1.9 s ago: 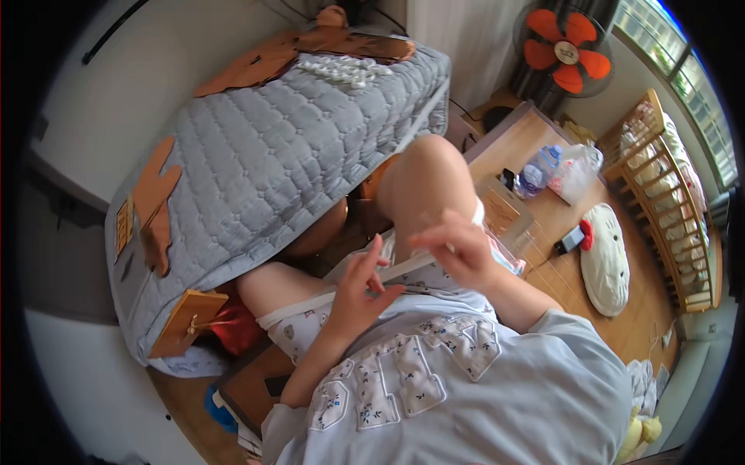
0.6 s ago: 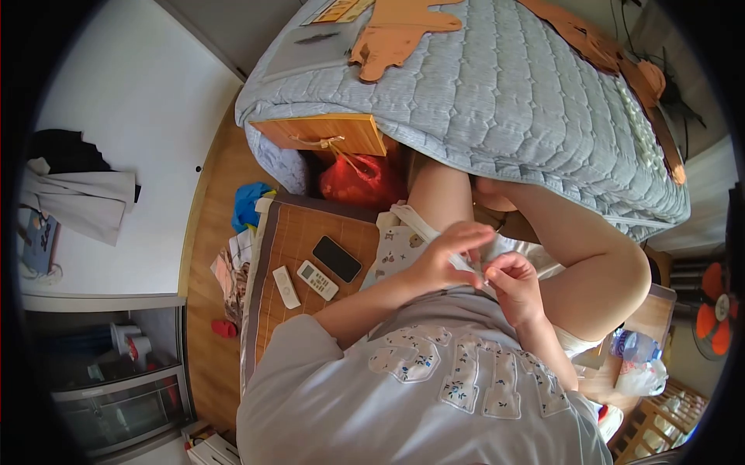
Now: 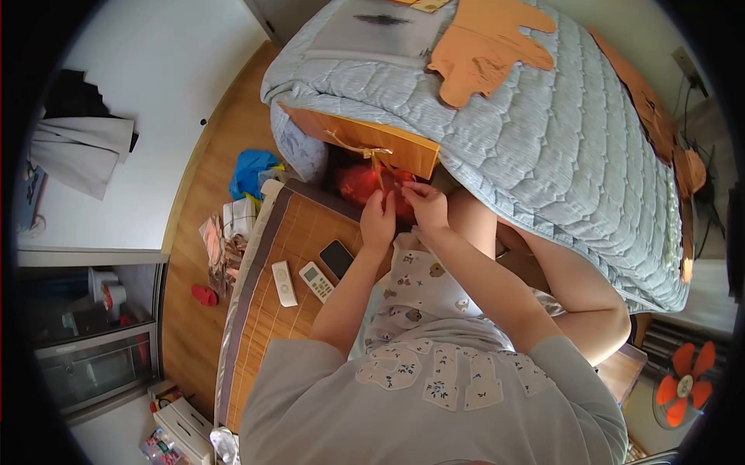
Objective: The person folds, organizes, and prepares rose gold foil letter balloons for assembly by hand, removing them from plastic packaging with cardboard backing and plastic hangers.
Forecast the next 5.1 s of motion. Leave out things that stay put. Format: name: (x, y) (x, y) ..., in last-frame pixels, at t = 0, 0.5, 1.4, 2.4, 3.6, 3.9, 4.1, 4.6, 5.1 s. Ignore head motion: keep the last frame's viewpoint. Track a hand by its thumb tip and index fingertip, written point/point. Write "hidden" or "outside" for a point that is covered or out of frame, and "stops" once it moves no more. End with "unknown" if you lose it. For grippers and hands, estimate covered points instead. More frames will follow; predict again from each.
rose gold foil letter L balloon: (684, 209) (684, 209) (684, 209) (684, 209) (605, 163) (578, 181) (562, 170) (530, 144) (527, 154)
rose gold foil letter A balloon: (640, 99) (640, 99) (640, 99) (640, 99) (640, 99) (640, 99) (640, 99) (645, 110) (663, 103)
left hand: (391, 193)/(385, 198) (388, 208)/(385, 215) (397, 205)/(392, 210) (445, 139)/(412, 100) (603, 189)/(624, 159) (599, 225)/(624, 226) (582, 221)/(614, 215) (556, 194)/(575, 189) (553, 203)/(569, 202)
right hand: (403, 188)/(402, 185) (402, 201)/(403, 200) (407, 203)/(414, 198) (454, 117)/(451, 91) (621, 259)/(627, 254) (645, 297)/(640, 291) (689, 230)/(681, 218) (660, 161)/(659, 156) (692, 146)/(693, 144)

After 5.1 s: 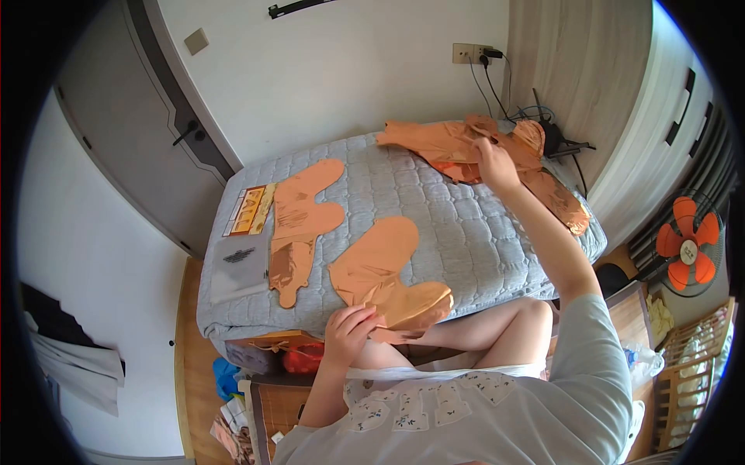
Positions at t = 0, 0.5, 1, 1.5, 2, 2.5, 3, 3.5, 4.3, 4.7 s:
rose gold foil letter L balloon: (378, 279) (334, 341) (298, 374) (297, 383) (337, 321) (424, 245) (406, 237) (443, 221) (411, 218) (420, 236)
rose gold foil letter A balloon: (442, 142) (496, 324) (429, 277) (408, 265) (422, 262) (382, 265) stops
left hand: (370, 324)/(377, 317) (291, 355)/(279, 359) (249, 401)/(242, 396) (247, 407)/(243, 397) (310, 280)/(312, 255) (403, 259)/(401, 244) (389, 240)/(391, 226) (401, 238)/(397, 224) (365, 215)/(377, 196) (377, 216)/(384, 194)
right hand: (477, 152)/(478, 149) (537, 388)/(542, 416) (412, 194)/(406, 187) (398, 195)/(396, 185) (456, 238)/(461, 227) (457, 209)/(458, 196) (443, 198)/(460, 141) (460, 174)/(451, 170) (439, 282)/(436, 270) (415, 313)/(419, 294)

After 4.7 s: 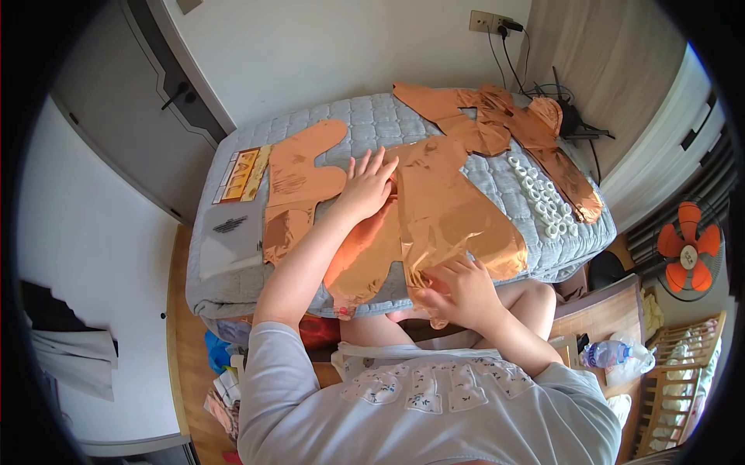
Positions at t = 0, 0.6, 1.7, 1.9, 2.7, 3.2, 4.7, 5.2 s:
rose gold foil letter L balloon: (433, 209) (426, 205) (421, 198) (415, 192) (417, 195) (455, 169) stops
left hand: (384, 183)/(393, 160) (377, 189)/(391, 174) (389, 210)/(374, 165) (387, 213)/(373, 163) (385, 211)/(370, 157) (428, 177)/(422, 161) (585, 223)/(588, 208) (588, 219)/(585, 208)
right hand: (427, 295)/(432, 274) (456, 165)/(462, 159) (423, 210)/(423, 177) (420, 224)/(419, 186) (427, 215)/(422, 179) (589, 220)/(590, 206) (605, 224)/(606, 219) (598, 225)/(600, 221)

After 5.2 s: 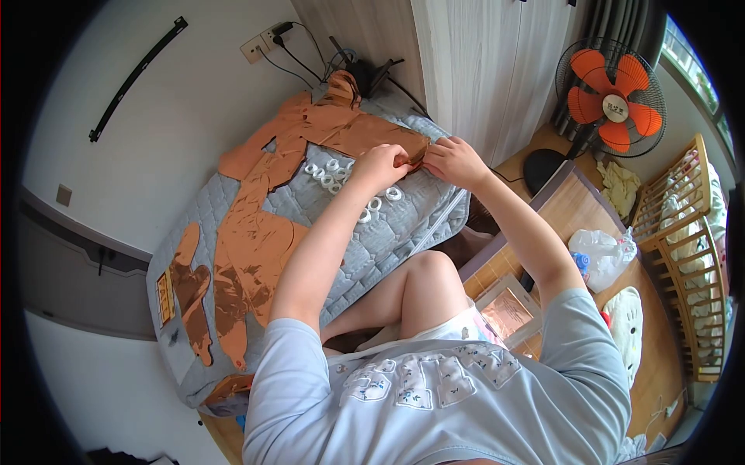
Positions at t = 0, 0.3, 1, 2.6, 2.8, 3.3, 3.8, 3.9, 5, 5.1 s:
rose gold foil letter L balloon: (370, 131) (369, 130) (367, 130) (491, 42) (304, 59) (359, 111) (356, 116) (355, 116) (458, 41) (536, 72)
left hand: (410, 169)/(404, 158) (406, 168)/(403, 156) (402, 159)/(402, 150) (404, 171)/(404, 162) (403, 169)/(401, 162) (395, 164)/(395, 160) (397, 148)/(396, 144) (397, 146)/(395, 142) (354, 136)/(338, 124) (349, 133)/(334, 121)
right hand: (427, 166)/(427, 160) (424, 160)/(422, 153) (421, 153)/(422, 150) outside (340, 117)/(318, 109) (411, 138)/(411, 133) (409, 147)/(408, 136) (409, 149)/(408, 138) (613, 28)/(608, 16) (666, 106)/(661, 90)

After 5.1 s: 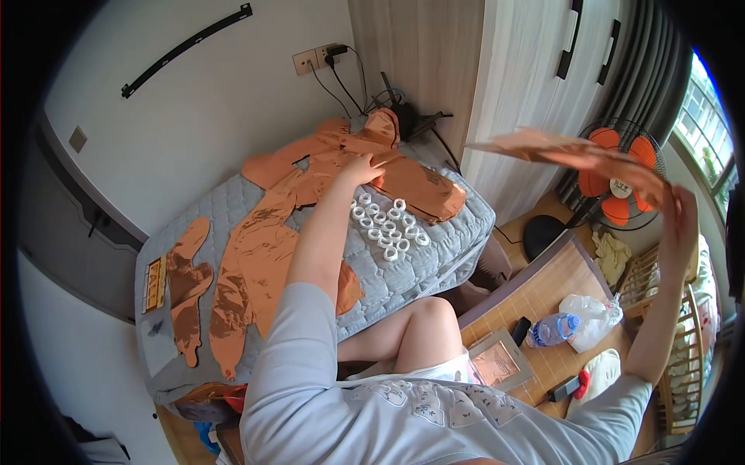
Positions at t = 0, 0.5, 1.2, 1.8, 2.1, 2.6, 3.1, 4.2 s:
rose gold foil letter L balloon: (570, 155) (603, 276) (448, 148) (236, 285) (253, 278) (257, 271) (250, 281) (245, 266)
left hand: (384, 171)/(370, 156) (355, 160)/(351, 147) (246, 271)/(250, 253) (215, 284)/(215, 269) (202, 244)/(216, 243) (221, 252)/(217, 242) (210, 240)/(216, 233) (216, 242)/(220, 237)
right hand: (669, 196)/(668, 182) (640, 263)/(637, 257) outside (277, 350)/(267, 344) (292, 342)/(282, 338) (247, 267)/(246, 251) (243, 253)/(239, 246) (267, 178)/(264, 176)

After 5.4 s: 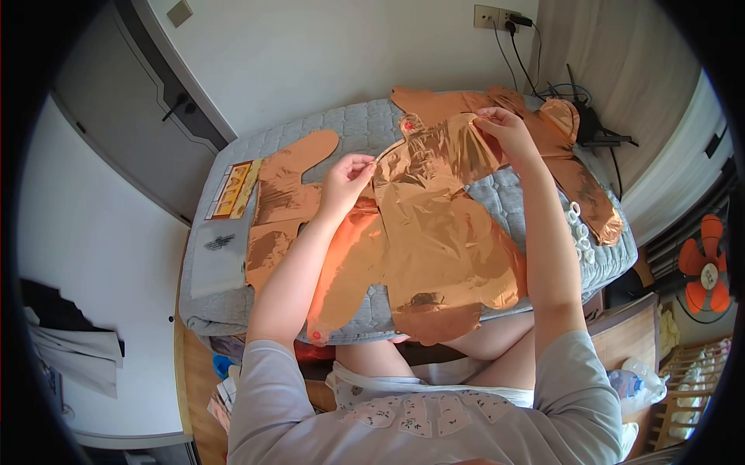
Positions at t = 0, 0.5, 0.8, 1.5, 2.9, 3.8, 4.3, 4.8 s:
rose gold foil letter L balloon: (425, 207) (423, 207) (423, 209) (426, 211) (472, 296) (455, 421) (427, 242) (426, 215)
left hand: (371, 167)/(372, 161) (368, 166)/(369, 162) (368, 169)/(368, 167) (371, 171)/(373, 169) (302, 283)/(312, 277) (375, 436)/(391, 450) (377, 207)/(384, 204) (376, 179)/(378, 177)
right hand: (477, 117)/(476, 115) (479, 117)/(478, 117) (479, 115)/(478, 117) (480, 116)/(479, 120) (727, 226)/(723, 195) (660, 293)/(660, 286) (499, 157)/(498, 162) (466, 132)/(470, 134)

